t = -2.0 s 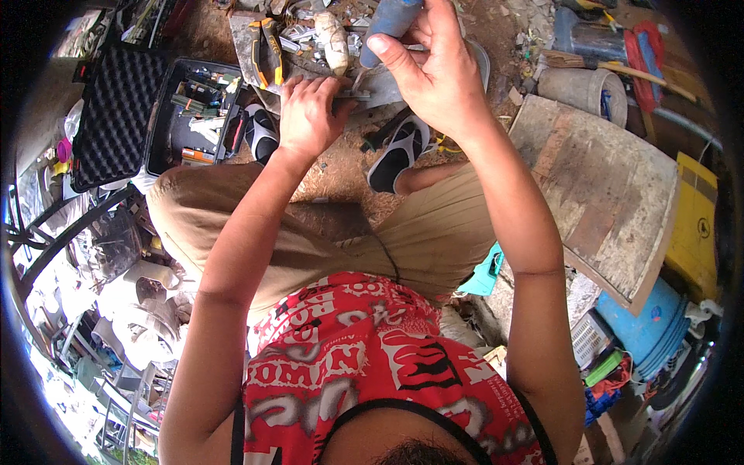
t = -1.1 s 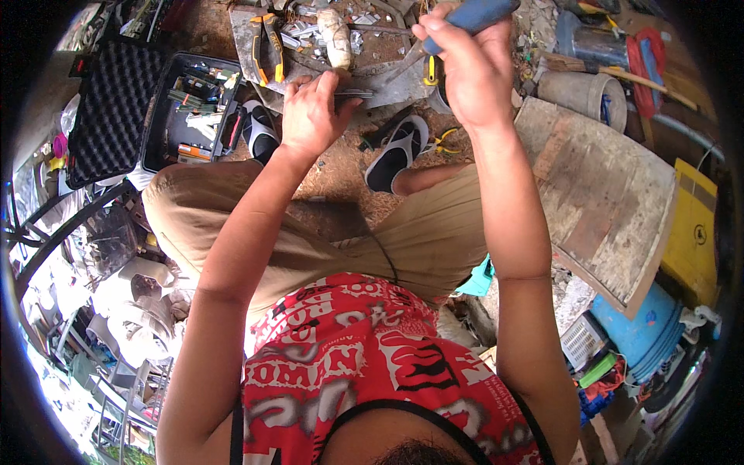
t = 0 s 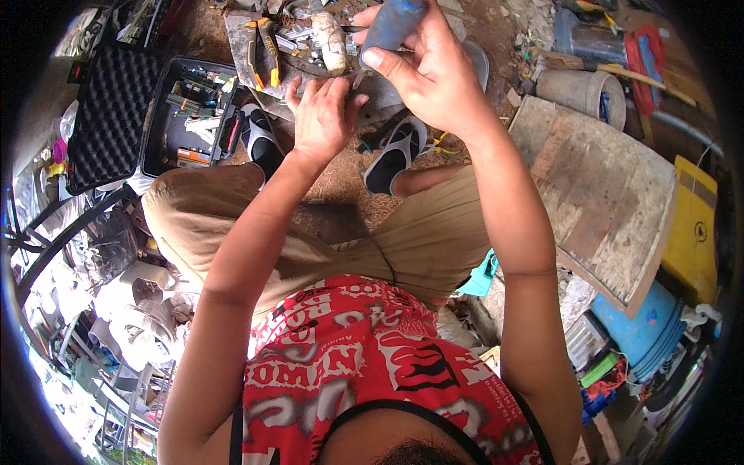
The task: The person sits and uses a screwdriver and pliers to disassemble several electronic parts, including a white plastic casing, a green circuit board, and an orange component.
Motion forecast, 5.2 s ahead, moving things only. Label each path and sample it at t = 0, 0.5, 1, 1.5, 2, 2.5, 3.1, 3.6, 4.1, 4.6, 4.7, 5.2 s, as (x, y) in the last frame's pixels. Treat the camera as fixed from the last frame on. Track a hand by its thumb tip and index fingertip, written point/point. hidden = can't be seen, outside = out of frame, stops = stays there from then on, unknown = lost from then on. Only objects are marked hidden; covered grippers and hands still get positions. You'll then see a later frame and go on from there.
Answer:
blue-handled screwdriver: (386, 33) (421, 54) (432, 51) (402, 24) (394, 11) (382, 12) (386, 36) (368, 33) (376, 40) (394, 25) (399, 23) (403, 23)
green memory circuit board: (349, 94) (336, 103) (342, 98) (343, 98) (343, 102) (344, 103) (344, 102) (347, 98) (350, 98) (354, 104) (356, 104) (350, 100)
left hand: (360, 98)/(348, 86) (349, 123)/(347, 91) (350, 105)/(341, 88) (351, 104)/(339, 86) (352, 107)/(341, 88) (352, 109)/(341, 90) (354, 108)/(343, 88) (362, 102)/(346, 85) (366, 101)/(347, 85) (375, 108)/(351, 80) (376, 108)/(349, 80) (367, 102)/(346, 79)
right hand: (374, 54)/outside (409, 64)/outside (412, 58)/(463, 5) outside outside outside outside outside outside (375, 5)/outside (375, 9)/outside (375, 12)/outside

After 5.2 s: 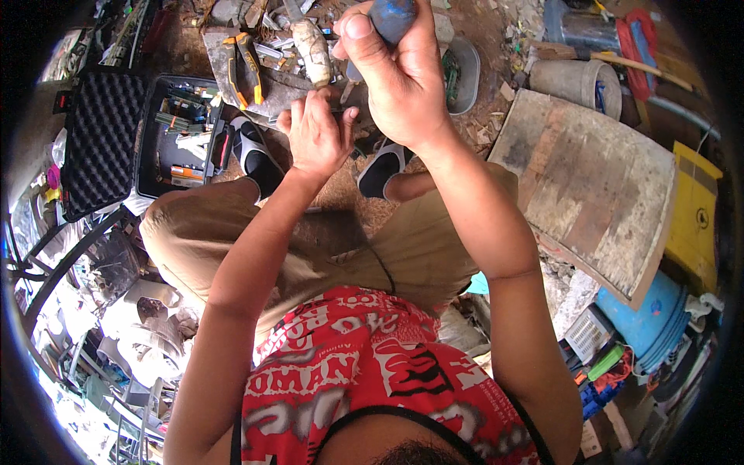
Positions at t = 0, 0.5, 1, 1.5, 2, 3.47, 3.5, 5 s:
blue-handled screwdriver: (381, 33) (395, 30) (386, 24) (362, 36) (353, 44) stops
chisel with green hand guard: hidden hidden hidden hidden hidden (466, 162) (488, 156) (541, 87)
left hand: (354, 112)/(331, 91) (353, 116)/(328, 93) (354, 114)/(330, 91) (344, 106)/(338, 92) (336, 106)/(331, 96) (342, 107)/(336, 98) stops
right hand: (349, 25)/outside (370, 18)/outside (357, 19)/outside (340, 20)/outside (493, 87)/(522, 57) (472, 136)/(464, 134) (487, 138)/(480, 131) (511, 123)/(539, 51)

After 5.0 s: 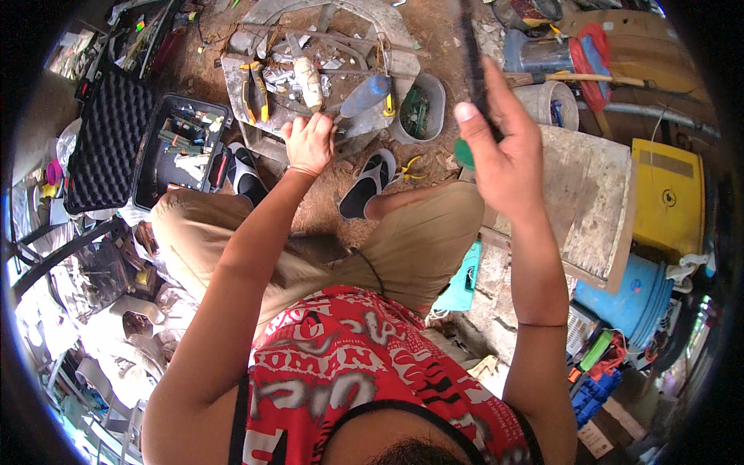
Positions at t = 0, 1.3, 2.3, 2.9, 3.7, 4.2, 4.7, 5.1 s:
blue-handled screwdriver: (362, 99) (354, 142) (387, 173) (386, 166) (364, 137) (372, 144) (364, 136) (391, 155)
green memory circuit board: (336, 133) (320, 133) (329, 140) (331, 136) (329, 137) (329, 144) (335, 136) (332, 137)
chisel with green hand guard: (475, 87) (361, 82) stops
left hand: (334, 127)/(329, 123) (320, 142)/(307, 116) (331, 146)/(312, 162) (324, 148)/(320, 156) (328, 140)/(323, 157) (332, 137)/(335, 154) (339, 140)/(330, 161) (334, 136)/(332, 158)
right hand: (455, 109)/(471, 64) (374, 160)/(387, 156) (397, 192)/(397, 163) (401, 185)/(391, 156) (385, 156)/(371, 132) (393, 163)/(378, 136) (378, 144)/(386, 140) (405, 169)/(389, 144)

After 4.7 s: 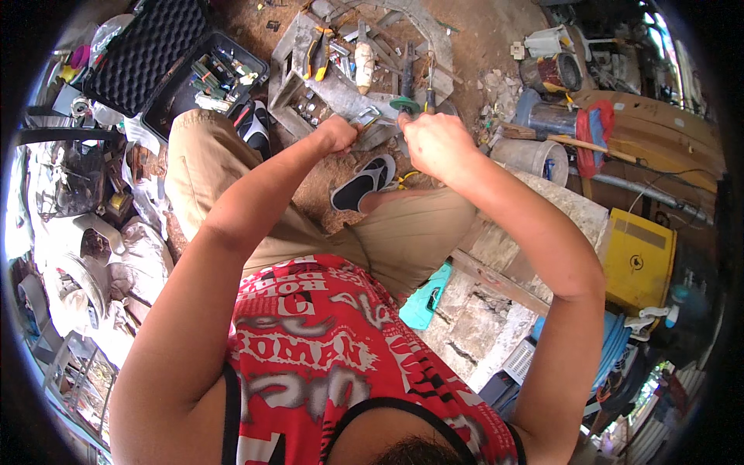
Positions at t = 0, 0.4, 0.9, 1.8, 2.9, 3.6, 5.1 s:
blue-handled screwdriver: (402, 121) (412, 149) (407, 135) (378, 146) (350, 94) (349, 89) (356, 106)
green memory circuit board: (362, 122) (360, 122) (359, 122) (283, 125) (294, 124) (294, 135) (363, 165)
silver-white cover strip: hidden hidden hidden (284, 117) (296, 118) (294, 132) (366, 166)
left hand: (363, 127)/(348, 143) (361, 121)/(353, 139) (361, 127)/(346, 140) (294, 135)/(293, 138) (301, 144)/(308, 134) (305, 148)/(306, 137) (365, 202)/(378, 148)
right hand: (413, 131)/(418, 132) (420, 165)/(413, 139) (414, 150)/(409, 130) (376, 156)/(381, 135) (345, 110)/(360, 89) (341, 104)/(358, 85) (373, 188)/(384, 148)

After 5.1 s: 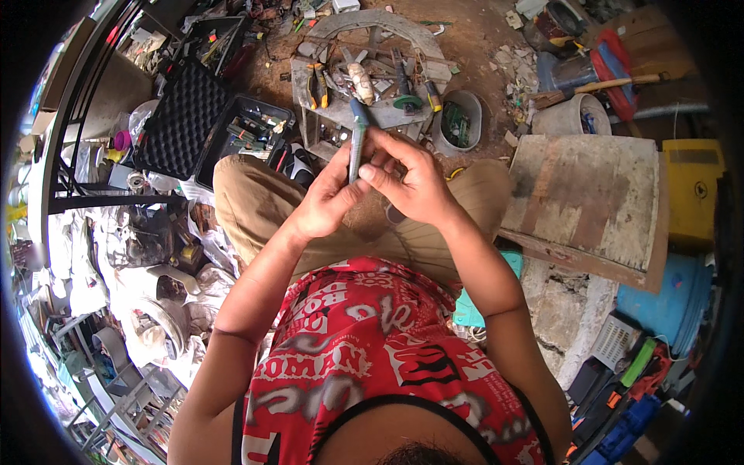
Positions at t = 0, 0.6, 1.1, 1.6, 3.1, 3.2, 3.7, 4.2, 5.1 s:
green memory circuit board: (356, 153) (359, 171) (364, 174) (364, 176) (293, 132) (292, 134) (284, 138) (289, 134) (308, 144)
silver-white cover strip: (358, 153) (362, 171) (367, 175) (366, 176) (293, 129) (292, 130) (286, 136) (291, 133) (311, 142)
yellow and black screwdriver: (430, 87) (430, 87) (430, 87) (430, 87) (371, 193) (368, 196) (368, 194) (364, 188) (377, 169)
left hand: (368, 185)/(369, 138) (373, 196)/(363, 131) (367, 193)/(370, 156) (364, 198)/(359, 148) (262, 120)/(286, 114) (259, 121)/(285, 116) (260, 109)/(283, 111) (256, 109)/(288, 107) (332, 137)/(327, 136)
right hand: (367, 169)/(367, 134) (363, 184)/(369, 149) (373, 185)/(375, 156) (377, 193)/(372, 163) (391, 208)/(371, 179) (389, 210)/(369, 181) (391, 204)/(367, 176) (389, 209)/(367, 175) (357, 201)/(370, 171)

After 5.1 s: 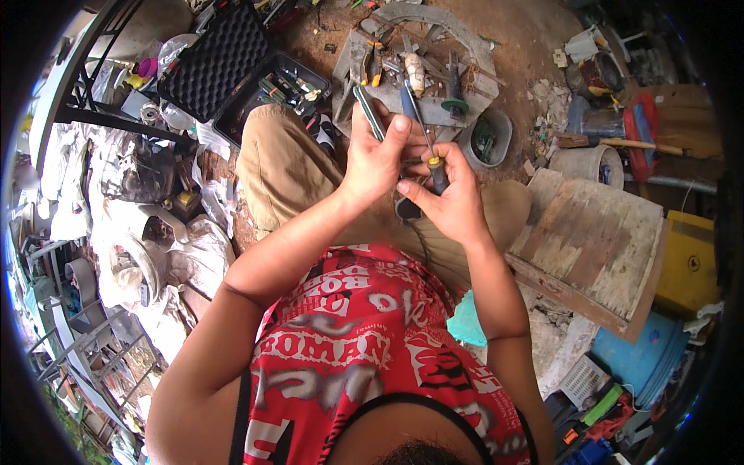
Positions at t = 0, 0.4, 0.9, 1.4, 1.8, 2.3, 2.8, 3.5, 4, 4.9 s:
green memory circuit board: (370, 114) (376, 127) (377, 139) (386, 149) (393, 162) (388, 184) (385, 183) (375, 145) (360, 146) (381, 119)
silver-white cover strip: (373, 113) (380, 126) (400, 125) (438, 120) (463, 113) (472, 141) (474, 150) (467, 144) (456, 83) hidden
yellow and black screwdriver: (434, 158) (439, 164) (460, 152) (509, 140) (525, 98) (533, 117) (543, 132) (531, 149) (487, 78) (432, 151)
left hand: (399, 114)/(389, 112) (408, 152)/(392, 118) (348, 107)/(399, 101) (364, 107)/(418, 118) (379, 117)/(431, 145) (398, 142)/(424, 189) (398, 154)/(425, 194) (386, 119)/(399, 122) (347, 111)/(389, 117) (361, 86)/(404, 88)
right hand: (401, 184)/(420, 158) (405, 189)/(427, 164) (427, 176)/(448, 153) (460, 146)/(500, 120) (486, 106)/(512, 90) (515, 122)/(514, 120) (521, 127)/(524, 127) (518, 142)/(517, 144) (469, 72)/(479, 80) (405, 158)/(416, 154)

